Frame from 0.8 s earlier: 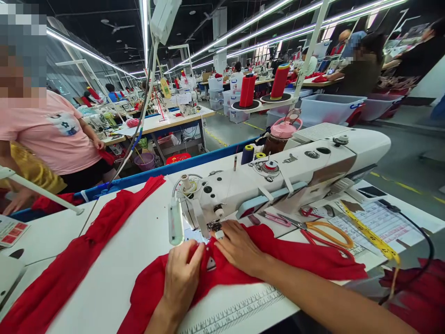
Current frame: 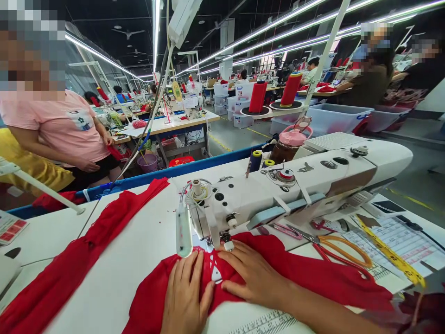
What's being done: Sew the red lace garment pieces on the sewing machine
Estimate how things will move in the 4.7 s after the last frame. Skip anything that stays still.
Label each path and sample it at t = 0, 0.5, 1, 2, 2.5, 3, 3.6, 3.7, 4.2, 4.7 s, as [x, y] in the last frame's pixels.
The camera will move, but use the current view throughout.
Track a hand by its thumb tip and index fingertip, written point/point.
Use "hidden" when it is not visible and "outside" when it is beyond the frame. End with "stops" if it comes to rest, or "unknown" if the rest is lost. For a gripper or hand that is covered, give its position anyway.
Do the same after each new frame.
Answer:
red lace garment: [214, 274] [216, 272] [215, 277] [221, 288] [202, 326] outside [208, 325] stops
scissors with red and orange handles: [330, 247] [330, 247] [330, 247] [330, 247] [330, 247] [330, 247] [330, 247] [330, 247] [331, 255] [331, 267]
left hand: [207, 278]/[203, 253] [205, 279]/[201, 255] [206, 280]/[201, 255] [201, 272]/[211, 268] [185, 300]/[199, 301] [191, 317]/[200, 312] [202, 291]/[203, 306] [203, 292]/[204, 306] [211, 299]/[215, 305] [209, 295]/[210, 307]
right hand: [223, 285]/[217, 254] [222, 280]/[222, 258] [222, 281]/[220, 257] [238, 278]/[230, 279] [215, 302]/[207, 300] [218, 309]/[207, 313] [232, 272]/[228, 277] [247, 259]/[241, 261] unknown

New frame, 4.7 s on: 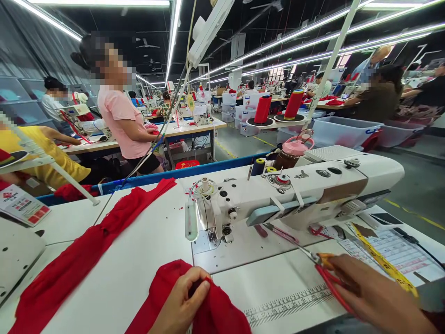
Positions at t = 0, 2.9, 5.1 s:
red lace garment: [209, 304] [123, 317] [163, 248]
scissors with red and orange handles: [321, 263] [326, 249] [326, 249]
left hand: [210, 278]/[211, 291] [107, 286]/[114, 294] [212, 274]/[214, 261]
right hand: [309, 274]/[308, 269] [139, 295]/[140, 306] [222, 270]/[215, 264]

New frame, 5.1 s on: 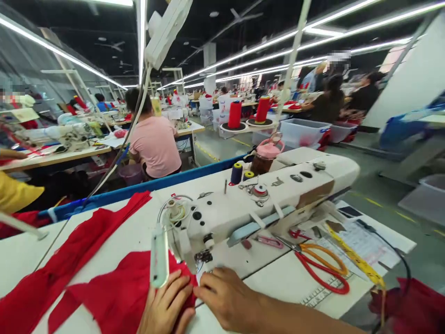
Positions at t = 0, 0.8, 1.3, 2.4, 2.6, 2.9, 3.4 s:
red lace garment: [129, 292] [121, 295] [121, 287] stops
left hand: [193, 313]/[195, 294] [186, 293]/[189, 273] [185, 288]/[188, 274] [178, 288]/[192, 276] stops
right hand: [205, 303]/[196, 296] [210, 291]/[199, 289] [206, 282]/[201, 286] [208, 280]/[205, 284] [210, 274]/[210, 284] [209, 281]/[208, 288] [210, 280]/[204, 288]

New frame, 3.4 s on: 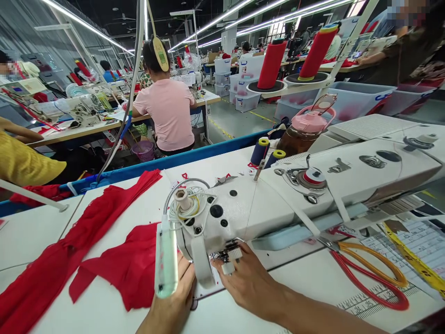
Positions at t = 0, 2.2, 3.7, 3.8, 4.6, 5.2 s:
red lace garment: [132, 264] [132, 258] outside outside [220, 314] [219, 312]
right hand: [225, 269]/[218, 275] [230, 249]/[222, 254] outside outside [217, 281]/[213, 278] [207, 275]/[209, 275]

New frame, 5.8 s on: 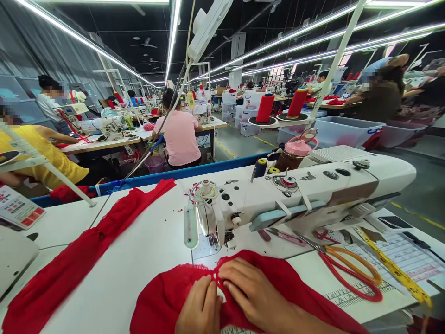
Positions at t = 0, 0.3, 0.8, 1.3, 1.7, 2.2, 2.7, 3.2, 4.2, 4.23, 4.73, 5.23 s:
red lace garment: [219, 292] [218, 285] [215, 283] [214, 285] [215, 288] [215, 291] [217, 287] [218, 301] outside outside outside [141, 292]
left hand: [214, 297]/[214, 282] [207, 291]/[203, 275] [208, 289]/[201, 265] [211, 293]/[201, 262] [212, 296]/[200, 262] [213, 300]/[201, 263] [201, 283]/[199, 259] [207, 274]/[206, 278] [146, 325]/[162, 322] [146, 327]/[162, 322] [118, 291]/[119, 301] [182, 331]/[194, 313]
right hand: [228, 281]/[217, 279] [226, 300]/[215, 275] [225, 298]/[216, 271] [226, 304]/[217, 273] [225, 308]/[217, 272] [225, 318]/[217, 273] [237, 260]/[228, 250] [244, 262]/[241, 264] [180, 324]/[174, 327] [181, 321]/[175, 326] [143, 316]/[149, 314] [192, 276]/[194, 283]

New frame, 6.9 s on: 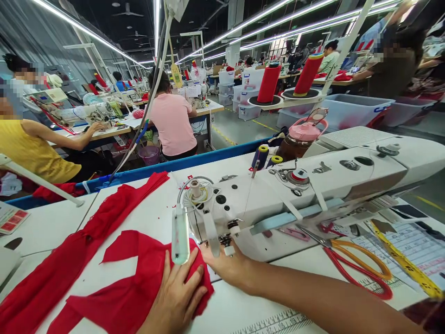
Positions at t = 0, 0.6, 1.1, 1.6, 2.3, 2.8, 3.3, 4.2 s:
red lace garment: [143, 283] [144, 271] [146, 261] [147, 256] [144, 257] [144, 259] [145, 257] [147, 251]
left hand: [198, 283]/[202, 265] [203, 267]/[210, 256] [203, 259]/[209, 252] [200, 262]/[207, 255] [199, 260]/[205, 257] [199, 264]/[214, 255] [197, 261]/[213, 254] [199, 261]/[210, 254]
right hand: [216, 254]/[196, 251] [229, 275]/[212, 274] [234, 269]/[219, 266] [235, 271]/[217, 265] [237, 272]/[221, 270] [238, 269]/[216, 262] [234, 262]/[219, 259] [234, 255]/[222, 255]

